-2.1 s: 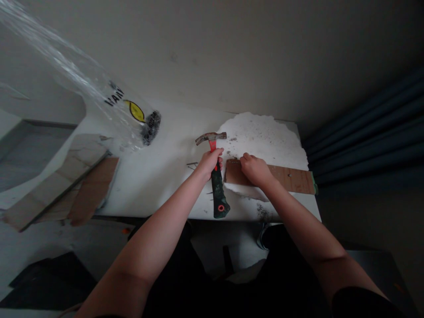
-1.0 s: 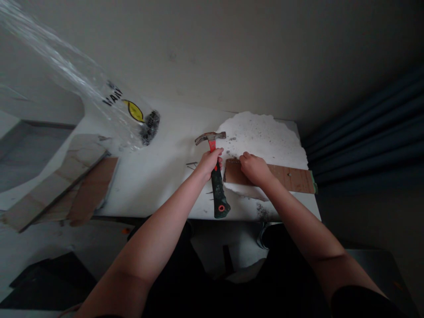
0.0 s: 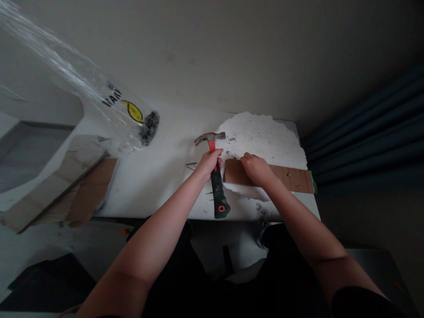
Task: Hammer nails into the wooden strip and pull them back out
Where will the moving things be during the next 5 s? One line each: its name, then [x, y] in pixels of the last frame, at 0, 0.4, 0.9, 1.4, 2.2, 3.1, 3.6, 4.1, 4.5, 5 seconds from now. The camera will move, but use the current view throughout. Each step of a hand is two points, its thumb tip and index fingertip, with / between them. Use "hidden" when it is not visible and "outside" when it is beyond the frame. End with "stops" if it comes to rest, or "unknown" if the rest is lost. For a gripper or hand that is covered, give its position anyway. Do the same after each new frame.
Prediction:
thin metal nail: hidden hidden [243, 162] [238, 196] hidden hidden hidden hidden hidden hidden
right hand: [245, 163]/[243, 165] [243, 164]/[243, 164] [247, 158]/[246, 159] [244, 193]/[244, 194] [222, 216]/[220, 219] [235, 220]/[233, 218] [243, 163]/[244, 165] [242, 164]/[241, 165] stops

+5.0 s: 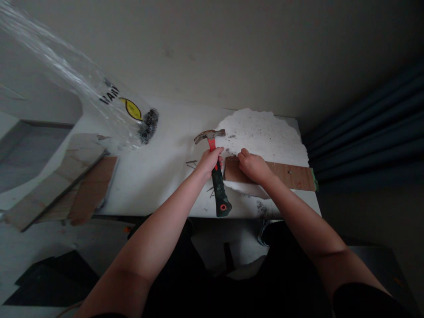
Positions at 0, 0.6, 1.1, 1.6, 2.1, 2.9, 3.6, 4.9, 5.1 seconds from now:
thin metal nail: [237, 156] [238, 156] [239, 158] [245, 155] [234, 198] hidden hidden hidden hidden
right hand: [242, 161]/[240, 161] [243, 161]/[240, 161] [241, 160]/[241, 160] [249, 151]/[250, 156] [239, 196]/[238, 197] [219, 201]/[215, 201] [241, 161]/[239, 162] [239, 158]/[240, 158] [239, 156]/[240, 158]

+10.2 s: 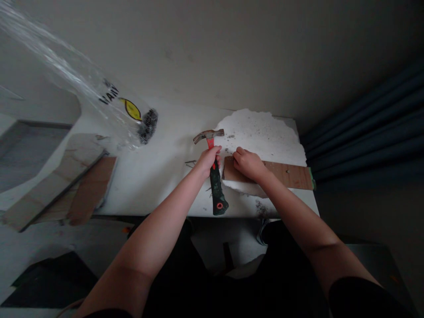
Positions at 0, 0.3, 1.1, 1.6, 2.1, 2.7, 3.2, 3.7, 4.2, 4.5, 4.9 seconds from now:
right hand: [236, 160]/[235, 160] [237, 156]/[236, 156] [229, 209]/[227, 212] [216, 202]/[213, 204] [236, 168]/[234, 170] [233, 160]/[233, 162] stops

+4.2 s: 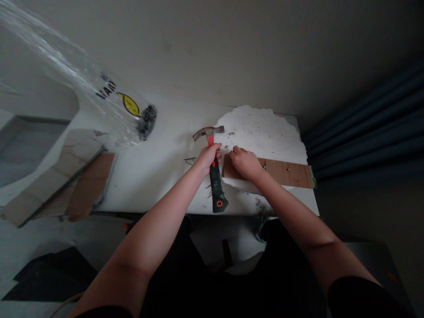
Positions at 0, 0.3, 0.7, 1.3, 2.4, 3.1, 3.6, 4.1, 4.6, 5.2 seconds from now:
right hand: [233, 158]/[232, 159] [233, 158]/[232, 159] [233, 158]/[232, 159] [233, 158]/[232, 159] [225, 213]/[227, 214] [216, 199]/[214, 200] [235, 159]/[233, 160] [232, 159]/[231, 160] [231, 158]/[230, 159] [230, 157]/[230, 156]

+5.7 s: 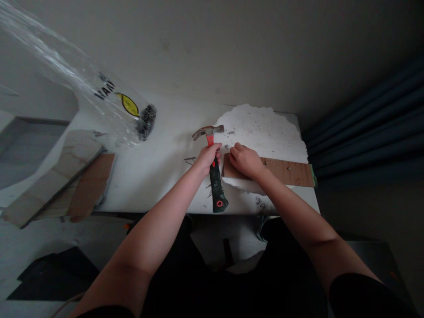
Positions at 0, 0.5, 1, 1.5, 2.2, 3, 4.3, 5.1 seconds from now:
thin metal nail: [229, 153] [229, 153] [230, 153] [231, 151] [234, 161] hidden hidden hidden
right hand: [230, 156]/[231, 155] [231, 156]/[231, 155] [231, 155]/[231, 155] [234, 152]/[232, 153] [237, 166]/[240, 167] unknown

